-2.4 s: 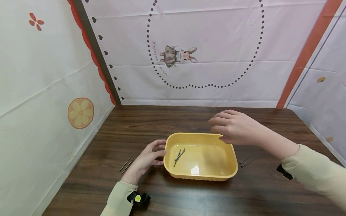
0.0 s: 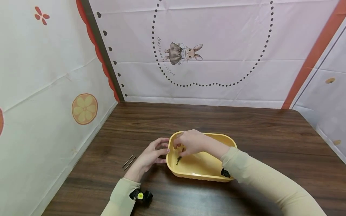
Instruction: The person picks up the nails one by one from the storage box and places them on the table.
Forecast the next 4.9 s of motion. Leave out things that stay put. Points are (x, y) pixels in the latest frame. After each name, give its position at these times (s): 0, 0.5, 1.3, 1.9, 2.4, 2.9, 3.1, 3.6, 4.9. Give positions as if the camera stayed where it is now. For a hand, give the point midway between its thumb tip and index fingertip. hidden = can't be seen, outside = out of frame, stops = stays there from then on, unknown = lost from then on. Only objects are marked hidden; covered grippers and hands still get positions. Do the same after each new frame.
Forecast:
thin dark metal nail: hidden hidden hidden hidden hidden (185, 145) (187, 141) (199, 137) (241, 134)
right hand: (176, 153) (178, 157) (180, 156) (181, 156) (182, 153) (186, 144) (187, 140) (200, 134) (242, 135)

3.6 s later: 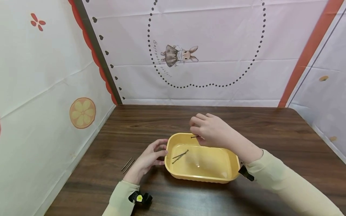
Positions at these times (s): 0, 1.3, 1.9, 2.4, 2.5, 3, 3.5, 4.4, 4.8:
thin dark metal nail: (196, 137) (237, 133) (243, 138) (243, 144) (243, 146) (243, 151) stops
right hand: (196, 134) (238, 134) (244, 139) (244, 147) (243, 148) (241, 152) stops

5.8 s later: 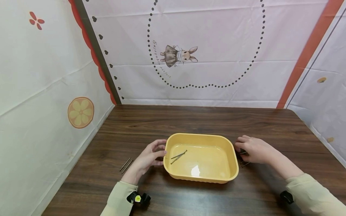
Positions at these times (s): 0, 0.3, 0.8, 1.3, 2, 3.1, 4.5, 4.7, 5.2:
right hand: (240, 155) (240, 154) (240, 147) (237, 138) (232, 133) (218, 127) (186, 130) (182, 132) (177, 141)

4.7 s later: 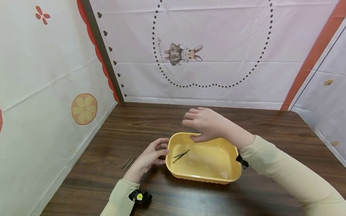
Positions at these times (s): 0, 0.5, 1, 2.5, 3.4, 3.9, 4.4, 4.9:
right hand: (186, 132) (180, 141) (177, 146) (175, 156) stops

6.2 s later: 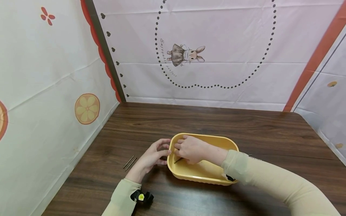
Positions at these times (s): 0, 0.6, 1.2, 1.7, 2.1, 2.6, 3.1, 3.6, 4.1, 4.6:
thin dark metal nail: hidden hidden (184, 148) (190, 137) (197, 130) (204, 123) (214, 123) (231, 128) (236, 129) (247, 133)
right hand: (180, 157) (182, 154) (185, 146) (192, 134) (200, 129) (209, 123) (219, 124) (233, 129) (239, 130) (248, 134)

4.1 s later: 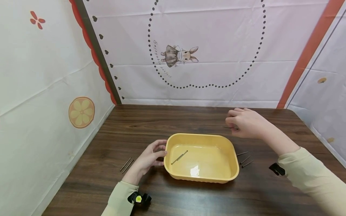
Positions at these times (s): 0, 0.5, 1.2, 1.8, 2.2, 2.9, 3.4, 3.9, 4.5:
thin dark metal nail: (230, 127) (241, 131) (242, 139) (240, 146) (240, 149) stops
right hand: (234, 128) (242, 132) (242, 141) (241, 149) (241, 150) (241, 151) (241, 151) stops

